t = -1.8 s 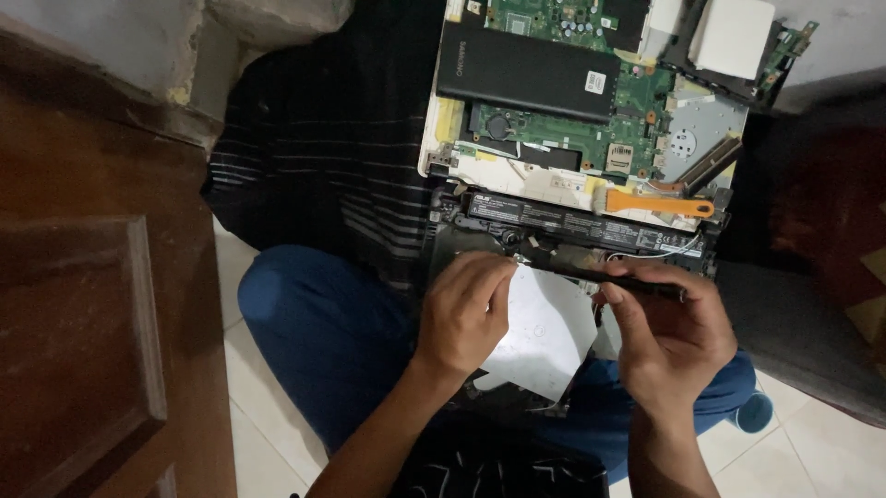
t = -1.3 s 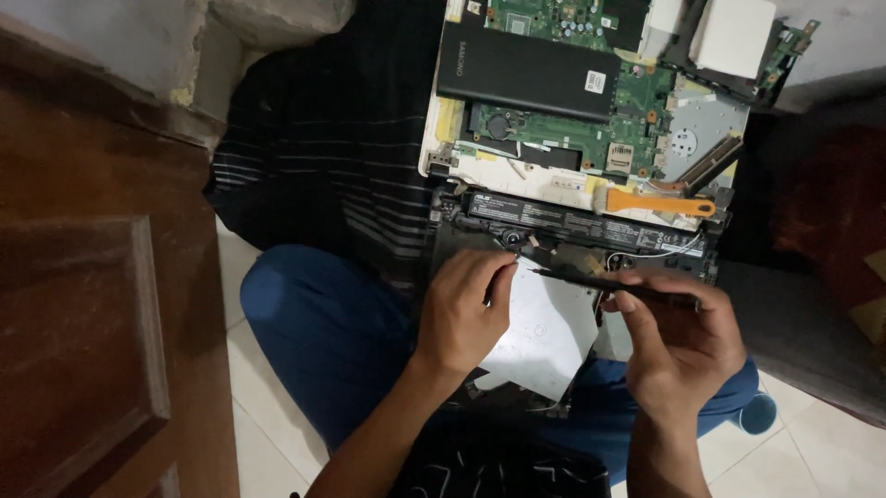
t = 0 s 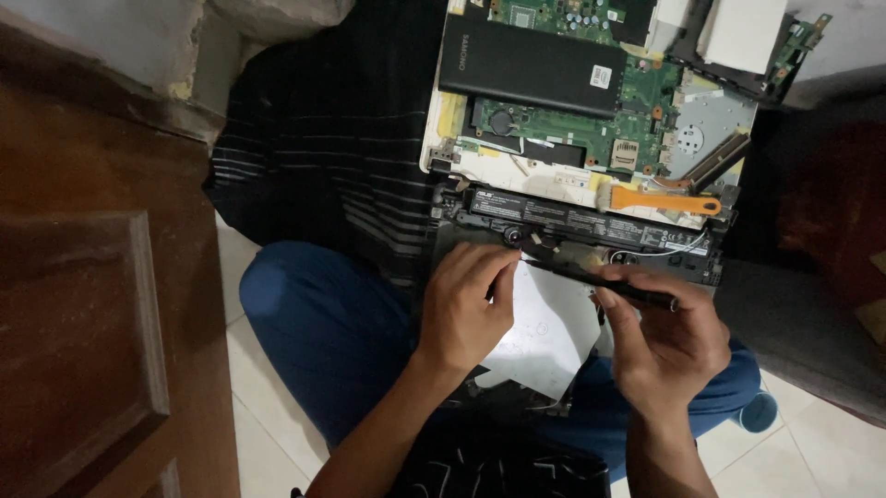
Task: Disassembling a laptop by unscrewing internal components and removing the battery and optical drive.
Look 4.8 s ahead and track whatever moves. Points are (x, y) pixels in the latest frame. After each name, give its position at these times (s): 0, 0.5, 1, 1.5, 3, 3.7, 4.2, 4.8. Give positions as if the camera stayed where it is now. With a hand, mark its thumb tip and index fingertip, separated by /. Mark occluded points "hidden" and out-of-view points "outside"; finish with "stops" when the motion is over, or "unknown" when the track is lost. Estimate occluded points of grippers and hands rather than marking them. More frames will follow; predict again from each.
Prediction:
black precision screwdriver: (602, 282) (600, 285) (567, 276) (565, 275) (563, 262) (557, 259) (555, 265) (562, 267)
left hand: (509, 265)/(517, 253) (515, 270)/(520, 250) (520, 265)/(520, 247) (522, 264)/(521, 247) (540, 257)/(533, 244) (537, 257)/(529, 249) (534, 253)/(527, 248) (528, 263)/(523, 261)
right hand: (601, 296)/(639, 279) (593, 308)/(628, 288) (596, 295)/(593, 269) (600, 295)/(590, 270) (588, 268)/(590, 261) (596, 264)/(591, 255) (587, 273)/(579, 268) (612, 282)/(577, 263)

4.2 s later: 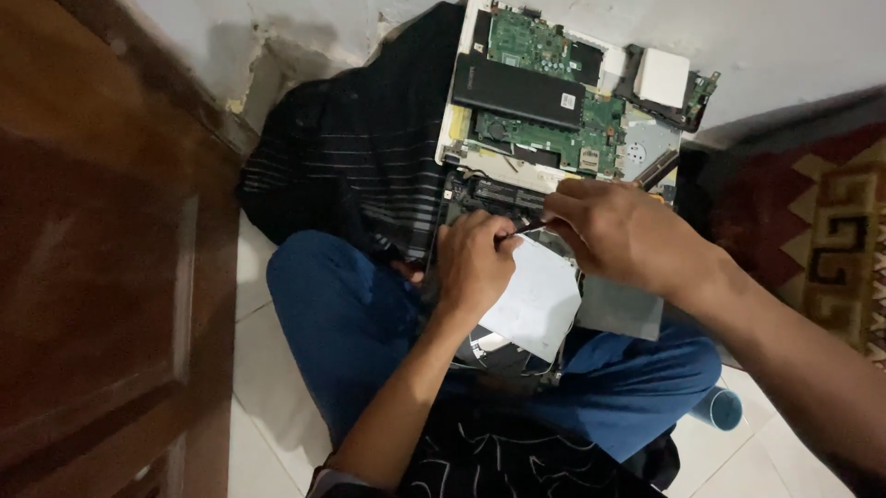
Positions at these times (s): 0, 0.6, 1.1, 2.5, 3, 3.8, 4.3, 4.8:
black precision screwdriver: (537, 224) (542, 228) (544, 231) (538, 240) (535, 241) (528, 233) (535, 232) (574, 238)
right hand: (561, 228)/(555, 225) (580, 237)/(553, 223) (568, 244)/(576, 230) (549, 245)/(569, 246) (563, 250)/(564, 251) (553, 244)/(531, 217) (548, 242)/(534, 216) (610, 256)/(605, 233)

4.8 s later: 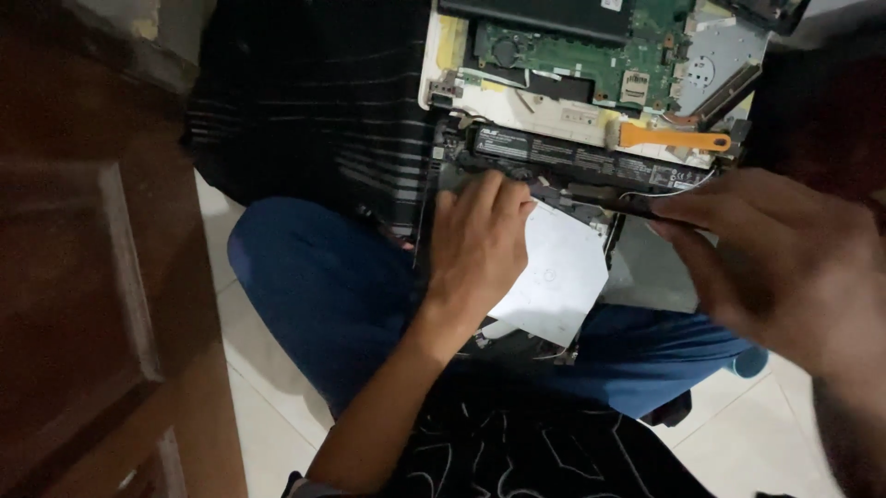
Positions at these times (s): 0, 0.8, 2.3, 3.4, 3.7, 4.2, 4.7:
black precision screwdriver: (626, 208) (587, 260) (711, 205) (818, 274) (830, 268) (764, 241) (747, 246)
silver optical drive: (545, 274) (585, 265) (651, 275) (681, 291) (677, 279) (624, 249) (618, 248)
left hand: (527, 202)/(521, 204) (522, 214)/(532, 203) (611, 212)/(634, 177) (704, 202)/(713, 184) (653, 173)/(652, 155) (411, 306)/(431, 305) (457, 332)/(437, 320)
right hand: (677, 233)/(675, 203) (601, 287)/(609, 273) (724, 256)/(697, 229) (671, 284)/(701, 276) (680, 252)/(727, 285) (663, 250)/(676, 235) (658, 245)/(673, 239)

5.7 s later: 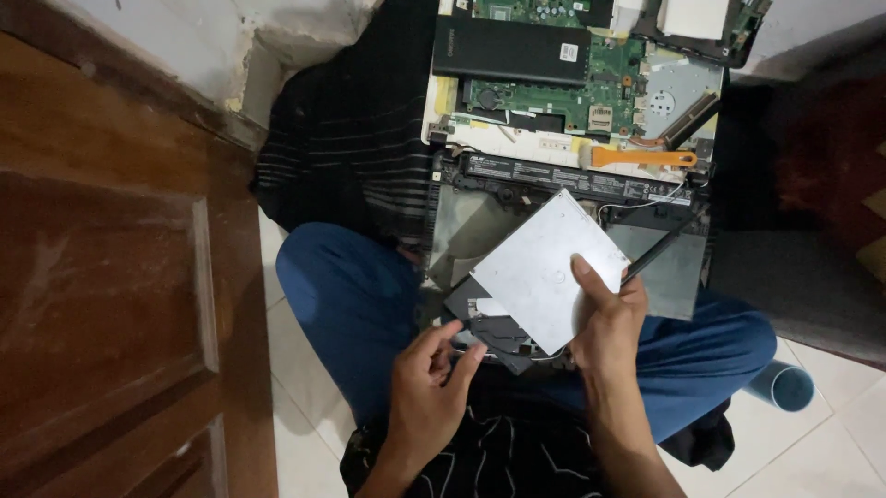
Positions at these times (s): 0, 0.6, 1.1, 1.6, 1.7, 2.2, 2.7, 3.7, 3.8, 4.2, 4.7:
black precision screwdriver: (660, 246) (610, 200) (588, 185) (628, 207) (685, 253) (681, 334) (645, 359) (743, 193) (731, 193) (677, 211) (706, 209)
silver optical drive: (550, 273) (526, 266) (528, 263) (517, 253) (514, 238) stops
small metal bracket: hidden hidden hidden hidden hidden hidden (500, 361) (588, 237) (595, 227) (621, 190) hidden
left hand: (481, 351)/(467, 328) (498, 340)/(452, 287) (498, 351)/(462, 290) (485, 344)/(448, 290) (477, 343)/(450, 302) (466, 315)/(490, 284) (463, 336)/(530, 306) (547, 218)/(535, 242) (547, 200)/(538, 232) (627, 194)/(610, 198) (523, 139)/(514, 144)
right hand: (583, 269)/(591, 252) (539, 250)/(578, 245) (537, 225)/(584, 232) (589, 230)/(612, 243) (648, 261)/(647, 262) (674, 359)/(656, 378) (638, 385)/(641, 365) (729, 201)/(739, 187) (717, 201)/(727, 186) (665, 222)/(672, 204) (692, 221)/(703, 205)

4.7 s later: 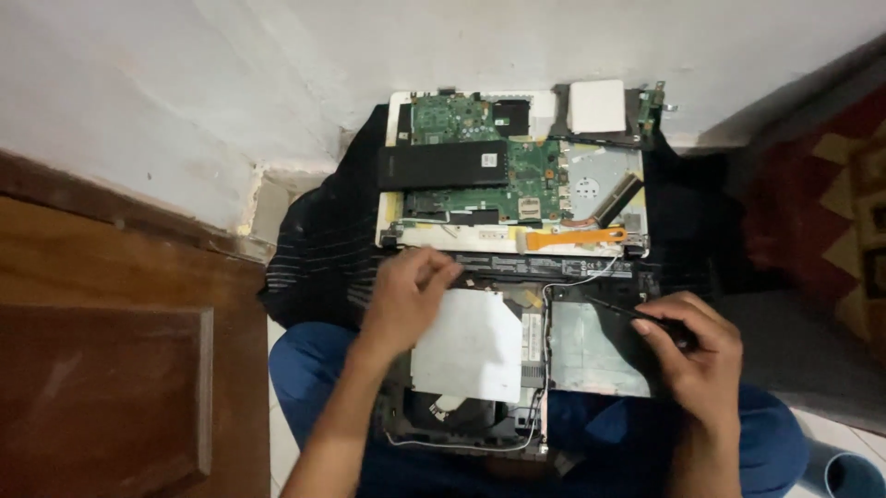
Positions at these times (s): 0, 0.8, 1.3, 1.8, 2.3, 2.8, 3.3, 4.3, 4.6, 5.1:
black precision screwdriver: (644, 318) (619, 314) (620, 315) (614, 320) (608, 331) (610, 336) (630, 315) (664, 301) (660, 311) (668, 308)
left hand: (455, 272)/(450, 276) (446, 234)/(449, 234) (456, 235)/(444, 232) (538, 301)/(532, 289) (540, 314)/(543, 299) (559, 320)/(546, 322) (600, 317)/(663, 309) (553, 336)/(554, 322) (567, 308)/(566, 312) (562, 310)/(575, 310)
right hand: (634, 329)/(640, 315) (617, 326)/(624, 309) (615, 327)/(622, 314) (616, 333)/(631, 315) (612, 346)/(624, 326) (604, 348)/(615, 329) (620, 330)/(636, 312) (651, 305)/(661, 293) (658, 330)/(672, 316) (631, 327)/(638, 301)

